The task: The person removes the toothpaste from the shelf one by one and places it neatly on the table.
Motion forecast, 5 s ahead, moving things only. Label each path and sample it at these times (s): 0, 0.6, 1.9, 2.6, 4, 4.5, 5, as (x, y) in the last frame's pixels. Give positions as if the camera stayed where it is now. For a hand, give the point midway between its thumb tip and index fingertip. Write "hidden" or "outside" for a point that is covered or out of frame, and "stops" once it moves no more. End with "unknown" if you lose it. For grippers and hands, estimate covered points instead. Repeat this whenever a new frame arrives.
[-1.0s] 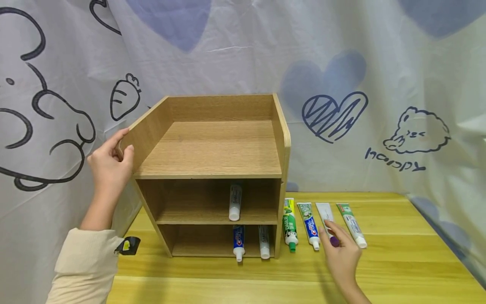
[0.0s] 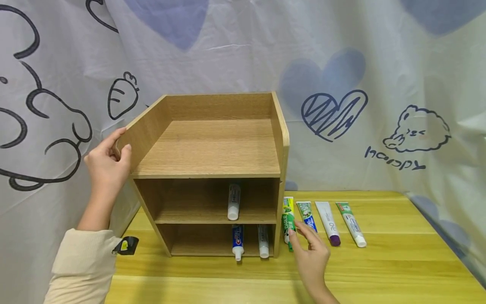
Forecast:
white and green toothpaste tube: (234, 198) (234, 198) (234, 198) (234, 198) (239, 204) (240, 205) (242, 207)
right hand: (288, 223) (264, 219) (232, 210) (230, 209) (244, 217) (244, 215) (250, 216)

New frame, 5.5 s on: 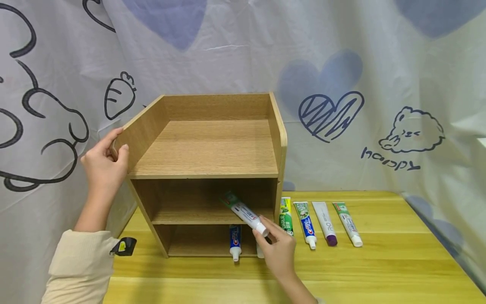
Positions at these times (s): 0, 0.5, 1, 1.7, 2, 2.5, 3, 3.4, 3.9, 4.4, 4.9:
white and green toothpaste tube: (246, 214) (250, 214) (257, 216) (267, 219) (275, 219) (288, 222) (305, 225) (318, 227) (336, 225) (353, 215) (367, 212)
right hand: (256, 220) (265, 221) (275, 219) (288, 219) (296, 218) (310, 220) (328, 222) (342, 225) (358, 223) (372, 218) (383, 217)

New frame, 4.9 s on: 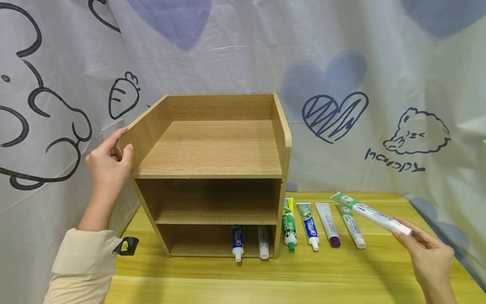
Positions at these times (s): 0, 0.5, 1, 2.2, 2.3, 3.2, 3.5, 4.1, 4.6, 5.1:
white and green toothpaste tube: (371, 214) (381, 214) (387, 219) (378, 224) (377, 224) (371, 222) stops
right hand: (386, 219) (393, 221) (395, 227) (382, 229) (382, 229) (374, 232) (380, 230) (366, 223) (348, 227) (335, 235)

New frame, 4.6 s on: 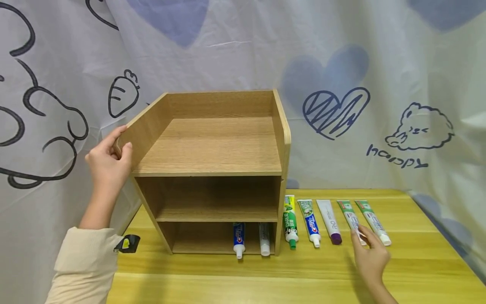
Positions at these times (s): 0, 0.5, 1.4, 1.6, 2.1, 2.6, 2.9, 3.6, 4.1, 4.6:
right hand: (349, 224) (336, 232) (314, 238) (308, 238) (292, 240) (280, 242) (270, 245) (262, 246) stops

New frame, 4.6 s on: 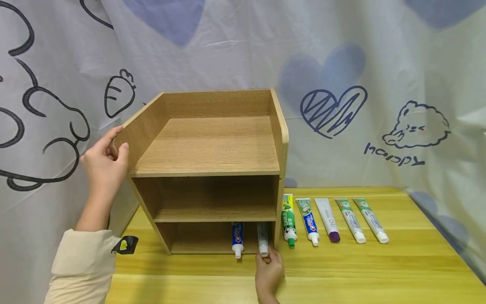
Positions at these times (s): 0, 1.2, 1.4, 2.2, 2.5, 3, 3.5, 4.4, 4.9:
white and green toothpaste tube: (263, 236) (262, 242) (264, 241) (260, 237) (259, 240) (267, 246) (283, 250) (314, 252) (331, 255)
right hand: (260, 245) (264, 249) (266, 248) (277, 241) (281, 241) (288, 242) (301, 244) (336, 248) (354, 251)

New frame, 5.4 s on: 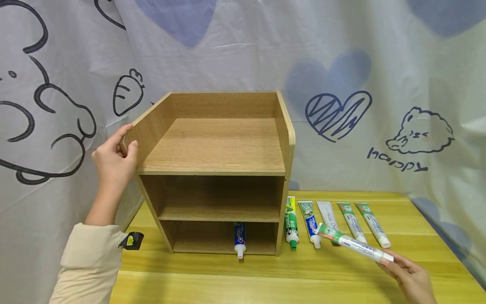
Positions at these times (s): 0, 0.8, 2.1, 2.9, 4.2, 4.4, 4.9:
white and green toothpaste tube: (355, 244) (393, 237) (409, 237) (399, 228) (394, 224) stops
right hand: (376, 250) (412, 249) (416, 243) (404, 238) (404, 241) (406, 239) (395, 235)

